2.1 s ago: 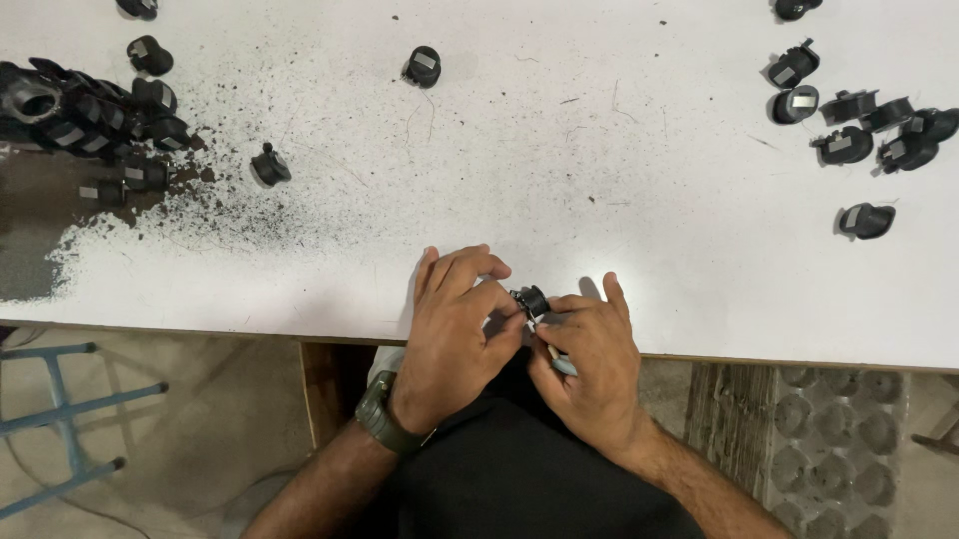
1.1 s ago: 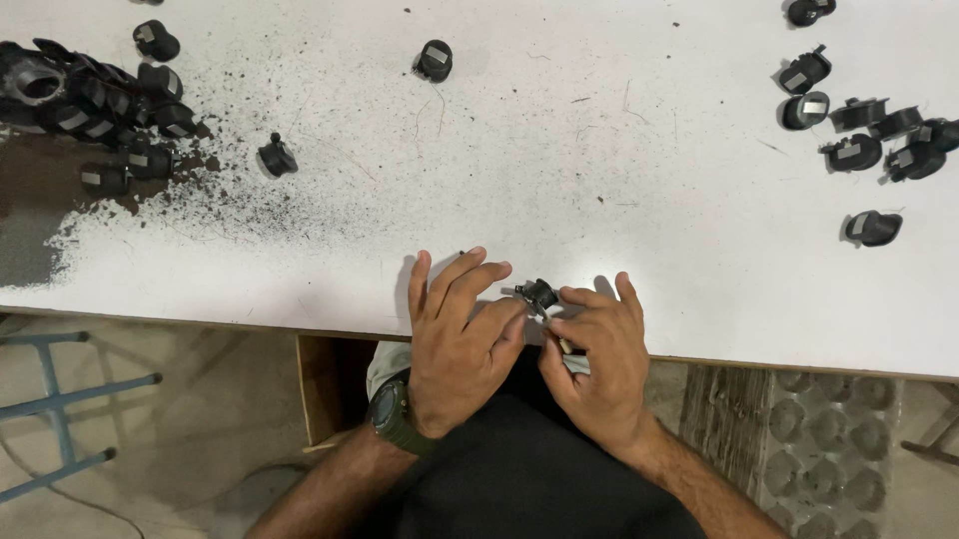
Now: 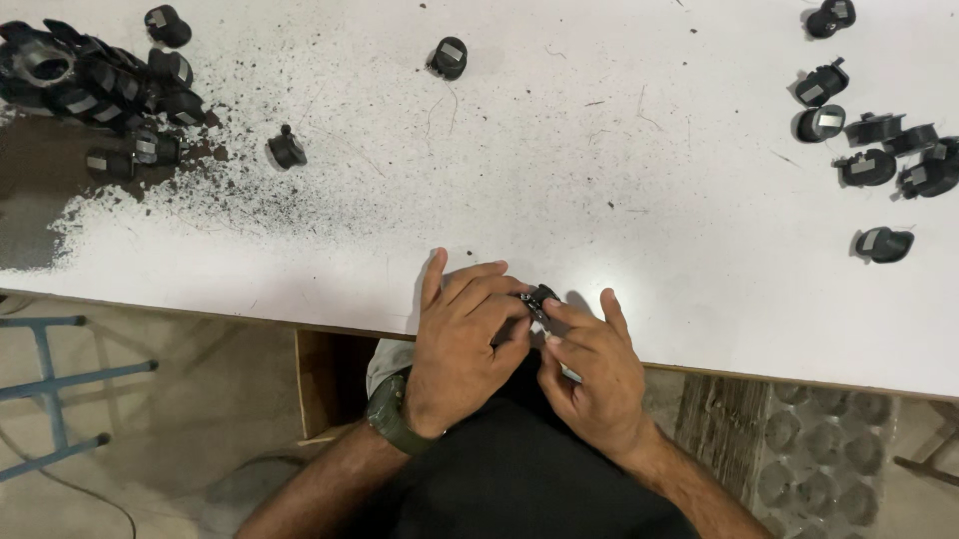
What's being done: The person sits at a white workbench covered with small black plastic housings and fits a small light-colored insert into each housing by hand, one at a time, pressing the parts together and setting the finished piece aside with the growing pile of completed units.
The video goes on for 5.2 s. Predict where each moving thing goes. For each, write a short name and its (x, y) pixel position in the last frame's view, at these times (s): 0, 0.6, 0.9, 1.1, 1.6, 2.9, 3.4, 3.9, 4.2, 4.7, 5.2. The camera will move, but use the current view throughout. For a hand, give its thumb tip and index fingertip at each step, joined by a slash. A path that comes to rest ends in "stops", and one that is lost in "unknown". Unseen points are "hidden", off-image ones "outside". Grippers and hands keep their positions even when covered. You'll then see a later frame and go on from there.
black plastic housing: (539, 302) (542, 299) (536, 299) (537, 306) (533, 308) (539, 310) (752, 199) (856, 140) stops
black plastic housing: (450, 57) (450, 57) (450, 57) (450, 57) (450, 57) (450, 57) (450, 57) (515, 276) (533, 308) stops
small blade tool with gray handle: (566, 368) (576, 362) (568, 273) (564, 278) (558, 283) (566, 364) (732, 266) (611, 273) (558, 278) (578, 287) (568, 361)
left hand: (522, 322)/(524, 313) (523, 318)/(522, 302) (508, 308)/(513, 283) (515, 315)/(516, 300) (516, 332)/(522, 312) (522, 325)/(511, 327) (479, 151)/(439, 104) (514, 281)/(516, 242) (539, 331)/(538, 269) (513, 350)/(497, 294) (522, 330)/(520, 319)
right hand: (545, 345)/(552, 344) (554, 332)/(554, 325) (543, 323)/(556, 285) (535, 330)/(548, 292) (530, 332)/(545, 298) (545, 341)/(546, 331) (703, 262)/(714, 247) (584, 323)/(596, 287) (532, 335)/(546, 288) (547, 334)/(559, 306) (548, 342)/(556, 332)

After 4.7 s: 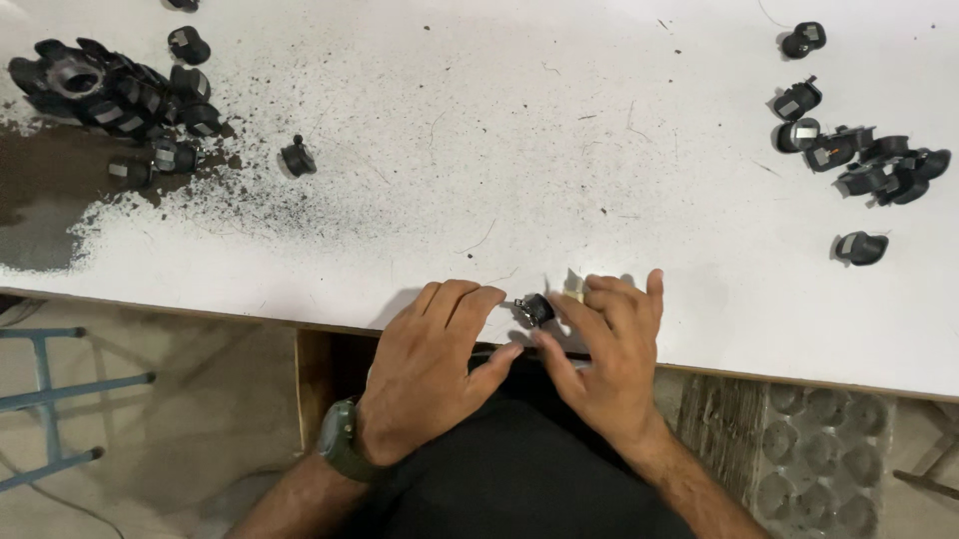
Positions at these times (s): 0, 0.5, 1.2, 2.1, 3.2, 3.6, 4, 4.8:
small blade tool with gray handle: (574, 292) (565, 364) (562, 365) (559, 368) (559, 287) (558, 292) (556, 291) (568, 372)
left hand: (511, 351)/(496, 297) (520, 333)/(518, 322) (520, 329)/(518, 323) (517, 332)/(516, 322) (506, 324)/(508, 311) (507, 325)/(513, 317) (507, 313)/(508, 310) (521, 325)/(519, 314)
right hand: (544, 338)/(556, 310) (545, 345)/(553, 335) (546, 350)/(553, 341) (542, 343)/(538, 336) (527, 333)/(542, 301) (524, 336)/(541, 302) (527, 338)/(538, 305) (546, 354)/(554, 344)

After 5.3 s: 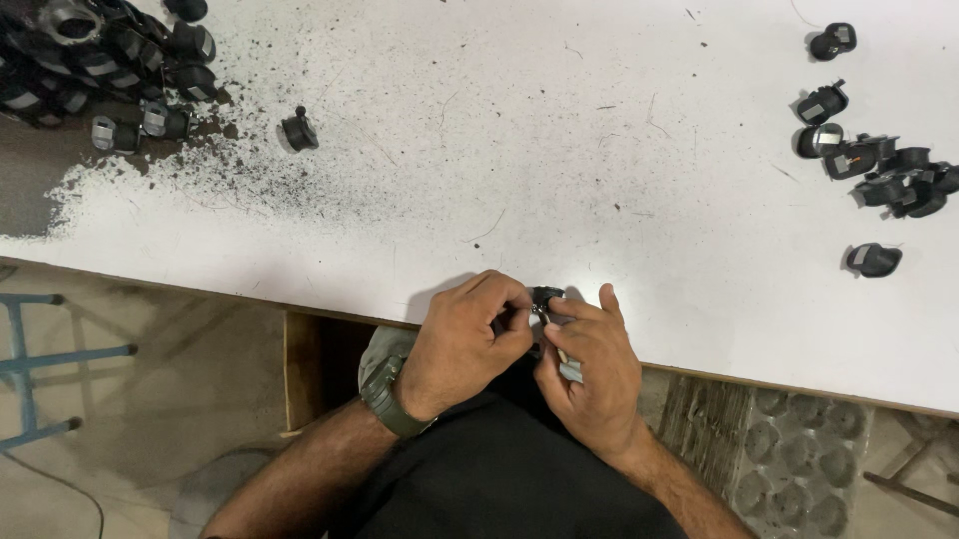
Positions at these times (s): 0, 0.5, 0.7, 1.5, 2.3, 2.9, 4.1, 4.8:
black plastic housing: (547, 301) (549, 303) (563, 296) (809, 181) stops
black plastic housing: (300, 132) (300, 132) (300, 132) (300, 132) (300, 132) (300, 132) (527, 304) (535, 298)
small blade tool with gray handle: (566, 364) (569, 365) (584, 360) (579, 351) (578, 341) (570, 339) (561, 279) (571, 348)
left hand: (524, 317)/(523, 309) (526, 316)/(525, 308) (536, 314)/(537, 299) (547, 372)/(545, 335) (543, 368)/(549, 330) (545, 364)/(540, 306) (523, 327)/(528, 314) (528, 331)/(515, 305)
right hand: (546, 343)/(551, 331) (550, 341)/(552, 331) (571, 324)/(575, 312) (550, 381)/(564, 351) (557, 367)/(557, 354) (576, 351)/(561, 354) (533, 331)/(547, 291) (555, 341)/(575, 325)

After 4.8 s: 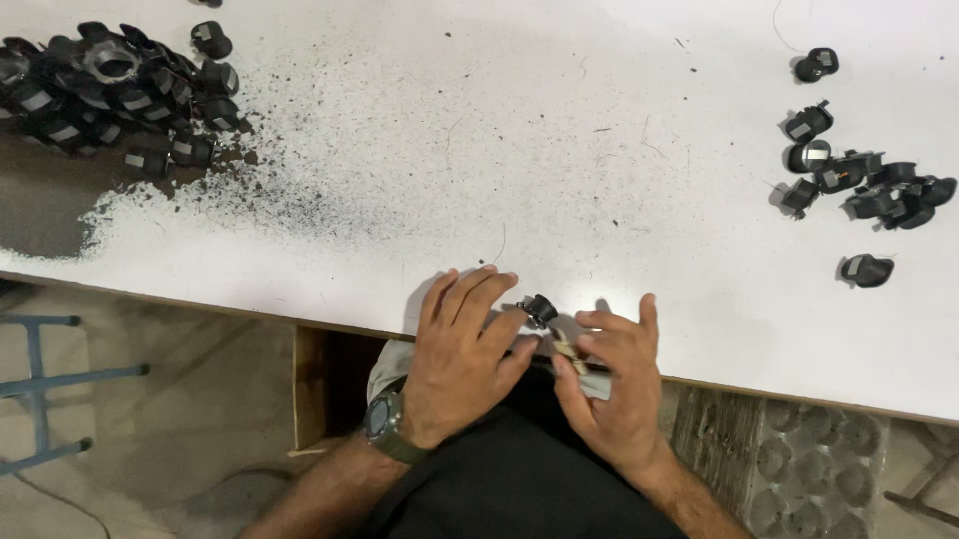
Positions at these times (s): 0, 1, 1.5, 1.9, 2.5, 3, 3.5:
small blade tool with gray handle: (575, 361) (560, 371) (560, 377) (575, 337) (564, 298) (563, 299) (567, 378)
left hand: (533, 344)/(520, 319) (520, 331)/(519, 324) (518, 332)/(518, 327) (518, 329)/(515, 302) (507, 326)/(506, 314) (507, 326)/(505, 316) (518, 340)/(507, 335)
right hand: (559, 354)/(579, 338) (542, 352)/(548, 344) (542, 353)/(545, 348) (562, 343)/(555, 329) (529, 337)/(547, 307) (532, 347)/(546, 313) (543, 360)/(548, 347)

